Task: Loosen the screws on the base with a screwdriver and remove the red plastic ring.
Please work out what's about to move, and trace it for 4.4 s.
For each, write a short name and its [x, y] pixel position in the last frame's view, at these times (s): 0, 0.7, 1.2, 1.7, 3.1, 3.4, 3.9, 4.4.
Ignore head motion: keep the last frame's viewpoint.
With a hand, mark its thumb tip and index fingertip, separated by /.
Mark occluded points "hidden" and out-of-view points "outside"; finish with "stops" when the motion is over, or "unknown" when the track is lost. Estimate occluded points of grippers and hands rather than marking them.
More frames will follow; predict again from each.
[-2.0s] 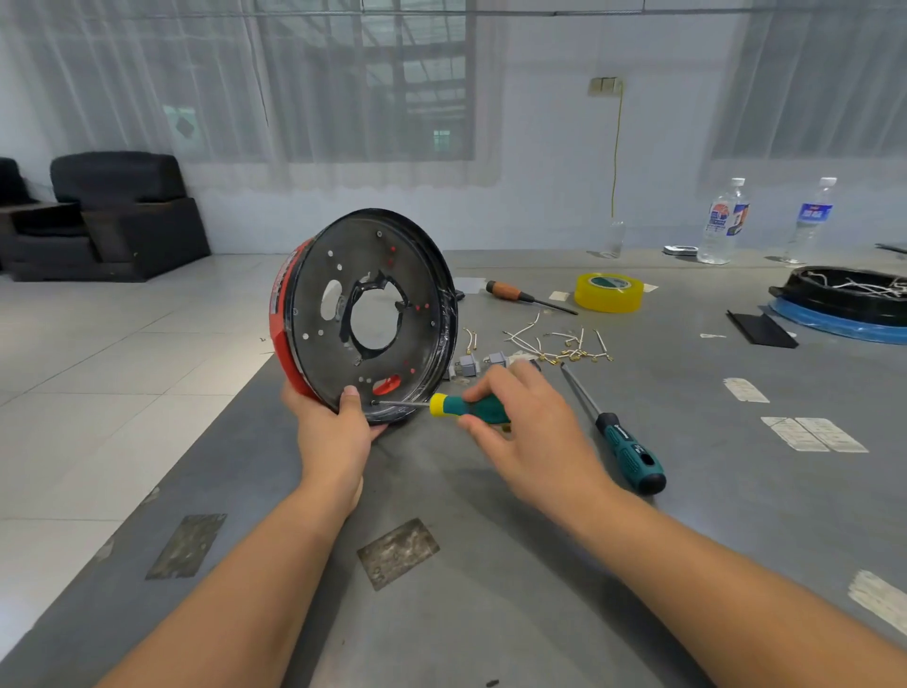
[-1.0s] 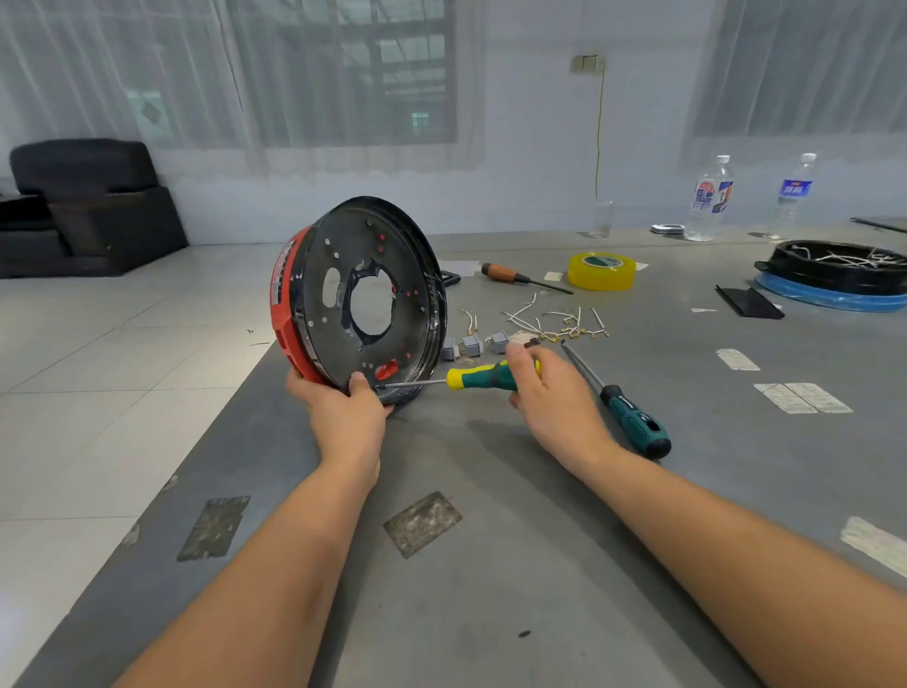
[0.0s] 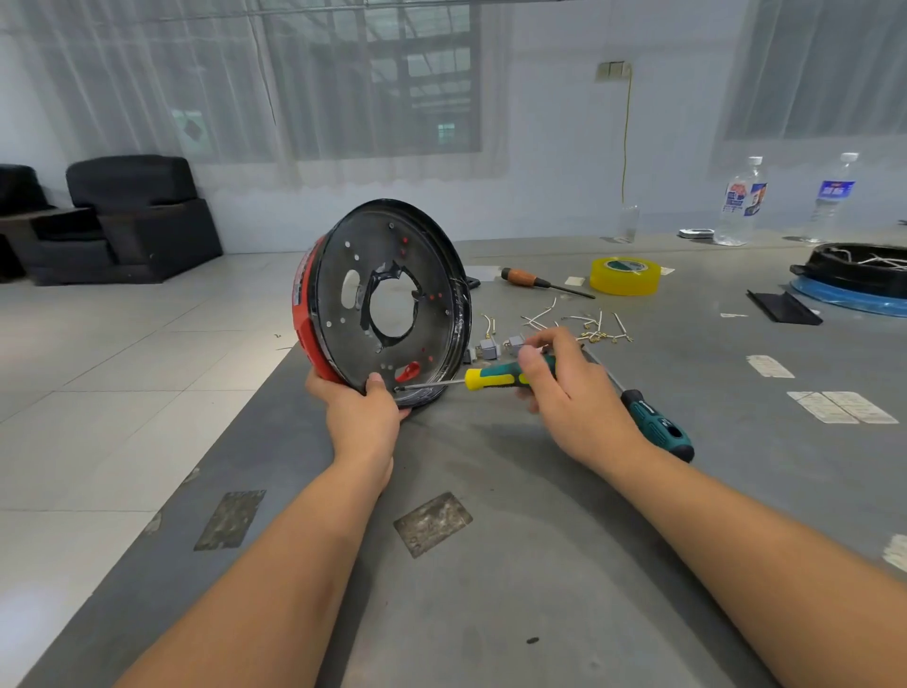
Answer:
right hand: [523, 347]/[523, 351] [521, 343]/[525, 351] [509, 358]/[500, 334] [516, 388]/[503, 356] [530, 355]/[525, 331] [533, 385]/[523, 335] [525, 373]/[522, 342] [513, 385]/[515, 373]

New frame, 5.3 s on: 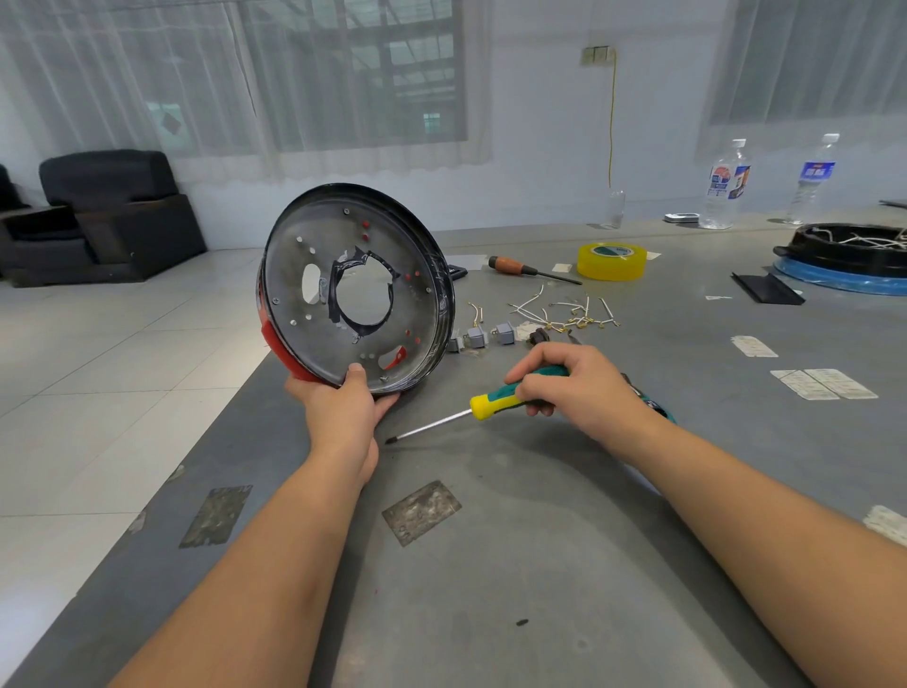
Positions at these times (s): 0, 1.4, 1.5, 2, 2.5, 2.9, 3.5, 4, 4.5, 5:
round black metal base with red plastic ring: [357, 289] [370, 285] [369, 285] [367, 287] [369, 287] [374, 287] [376, 288] [376, 287] [378, 299] [403, 307]
green and yellow screwdriver: [483, 406] [476, 433] [476, 433] [476, 433] [476, 433] [476, 433] [476, 433] [475, 431] [494, 360] [518, 351]
small silver screw: [378, 384] hidden hidden [437, 330] [546, 323] [552, 341] stops
small silver screw: hidden hidden hidden hidden hidden hidden hidden hidden [460, 303] [486, 337]
left hand: [358, 369]/[320, 361] [363, 365]/[326, 358] [364, 366]/[328, 359] [362, 368]/[326, 356] [364, 364]/[329, 353] [365, 363]/[329, 351] [366, 363]/[329, 352] [367, 361]/[334, 353] [361, 347]/[357, 358] [325, 324]/[356, 348]
right hand: [516, 388]/[507, 381] [393, 372]/[395, 371] [395, 370]/[395, 371] [451, 335]/[440, 330] [562, 324]/[553, 324] [551, 345]/[555, 343] [562, 313]/[547, 313] [449, 438]/[469, 419] [475, 359]/[489, 367] [483, 343]/[493, 353]

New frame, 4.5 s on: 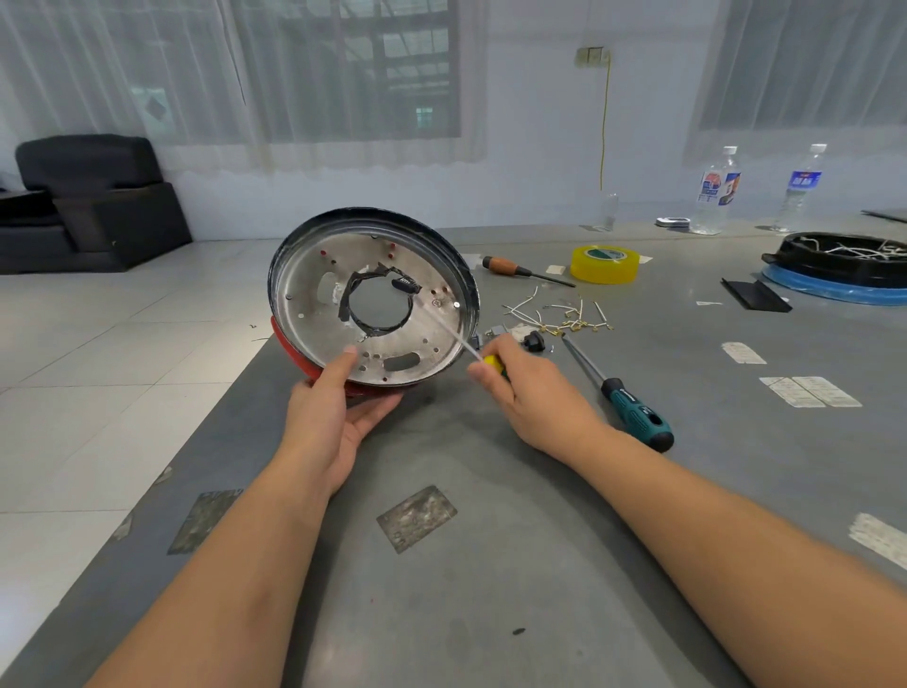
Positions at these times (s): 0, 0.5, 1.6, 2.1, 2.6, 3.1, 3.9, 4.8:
round black metal base with red plastic ring: [374, 299] [400, 308] [409, 297] [404, 293] [366, 290] [345, 285] [337, 292] [351, 293]
green and yellow screwdriver: [490, 363] [514, 355] [516, 361] [500, 371] [499, 360] [459, 375] [463, 393] [460, 396]
small silver screw: [456, 305] [483, 340] [440, 385] [420, 383] [387, 379] [375, 374] [369, 382] [372, 384]
left hand: [356, 349]/[351, 359] [320, 324]/[351, 349] [388, 373]/[362, 336] [404, 380]/[366, 346] [373, 377]/[334, 359] [362, 376]/[318, 357] [357, 394]/[317, 366] [363, 399]/[319, 365]
right hand: [473, 364]/[486, 371] [480, 346]/[489, 356] [485, 357]/[494, 361] [469, 362]/[482, 364] [481, 358]/[483, 330] [454, 379]/[454, 367] [489, 400]/[472, 382] [486, 405]/[471, 382]

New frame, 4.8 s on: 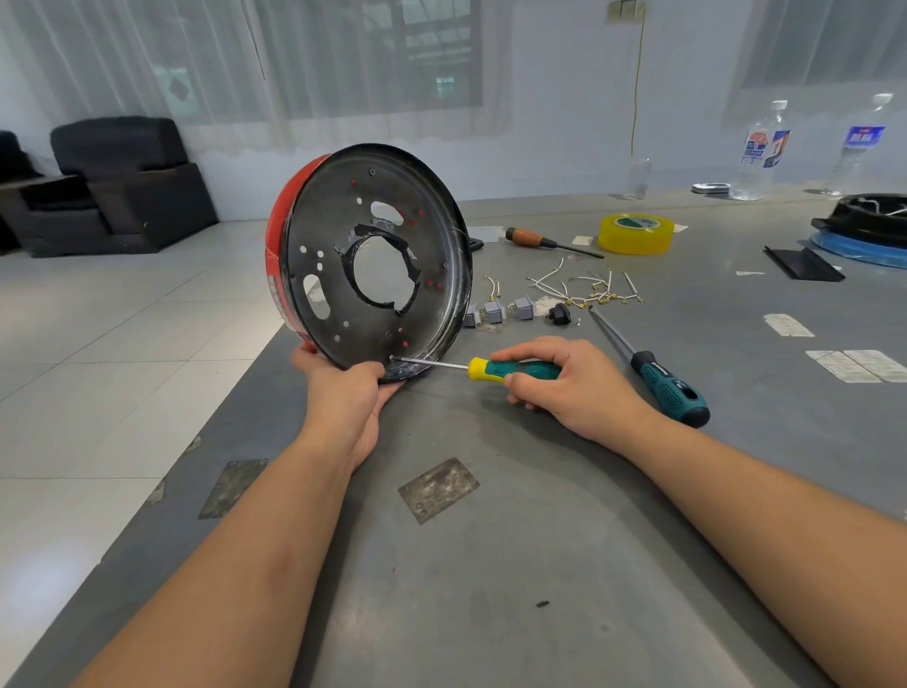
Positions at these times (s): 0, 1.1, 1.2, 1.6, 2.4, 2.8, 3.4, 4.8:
green and yellow screwdriver: [482, 369] [477, 349] [476, 356] [474, 353] [472, 349] stops
left hand: [383, 372]/[340, 338] [378, 371]/[334, 336] [375, 367]/[336, 337] [360, 346]/[329, 339] stops
right hand: [509, 377]/[493, 355] [514, 317]/[520, 338] [520, 310]/[517, 347] [518, 311]/[524, 337] [521, 299]/[532, 326] [502, 345]/[505, 309] [507, 350]/[508, 311] [519, 310]/[513, 294]

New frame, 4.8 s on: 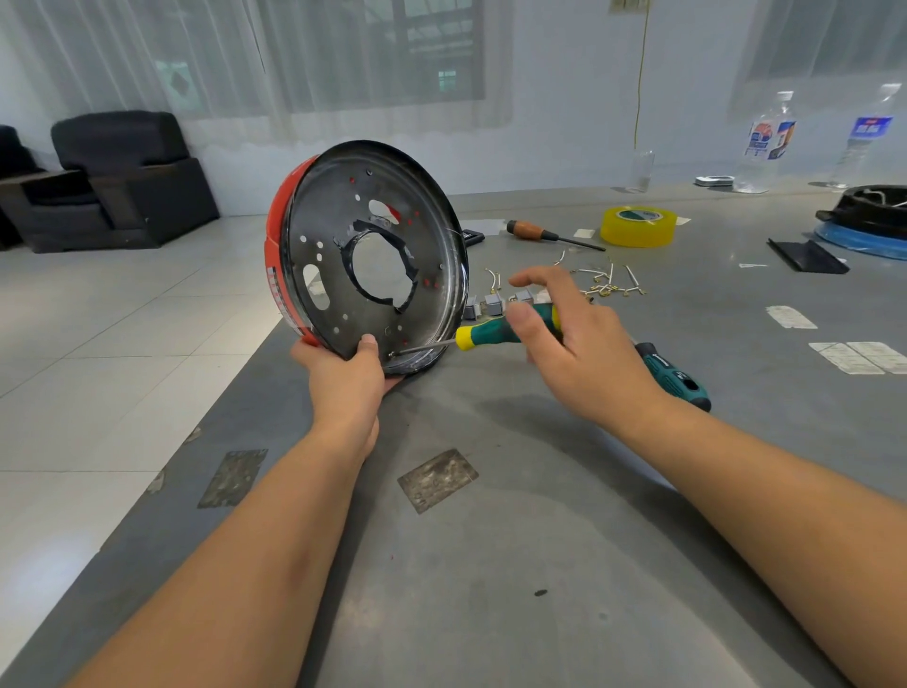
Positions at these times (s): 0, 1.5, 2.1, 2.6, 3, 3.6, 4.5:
green and yellow screwdriver: [471, 336] [481, 340] [489, 341] [497, 343] [503, 337] [496, 370] [499, 389]
small silver screw: [390, 353] [392, 355] [392, 353] [404, 359] [410, 351] [400, 403] [400, 403]
right hand: [519, 299]/[513, 284] [518, 311]/[511, 288] [528, 341]/[517, 321] [538, 338]/[527, 321] [549, 326]/[538, 316] [534, 344]/[534, 349] [423, 394]/[423, 380]

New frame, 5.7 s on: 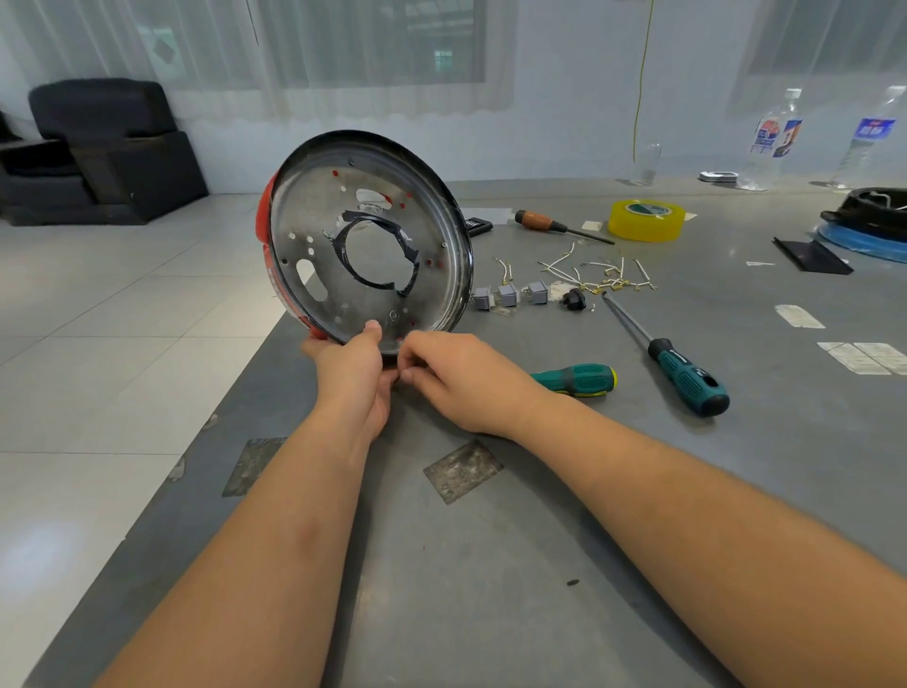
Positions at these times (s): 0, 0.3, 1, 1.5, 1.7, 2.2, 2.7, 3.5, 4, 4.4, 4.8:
round black metal base with red plastic ring: [367, 244] [375, 246] [393, 246] [399, 249] [400, 249] [400, 249] [401, 248] [400, 247] [399, 242] [441, 239] [445, 230]
small silver screw: [441, 342] [447, 329] [602, 288] [593, 292] [593, 299] [593, 309] [589, 313] [599, 313] [607, 313] hidden hidden
left hand: [376, 330]/[343, 324] [382, 329]/[351, 322] [389, 325]/[359, 313] [389, 324]/[356, 312] [389, 324]/[359, 311] [389, 325]/[358, 312] [390, 325]/[358, 313] [392, 324]/[359, 311] [393, 311]/[358, 307] [373, 274]/[384, 286] [373, 267]/[384, 295]
right hand: [407, 372]/[408, 371] [463, 327]/[453, 332] [612, 269]/[605, 276] [590, 297]/[592, 295] [592, 302]/[594, 300] [594, 308]/[584, 295] [593, 314]/[590, 310] [526, 340]/[528, 342] [498, 381]/[518, 370] [531, 264]/[537, 266] [525, 282]/[519, 283]

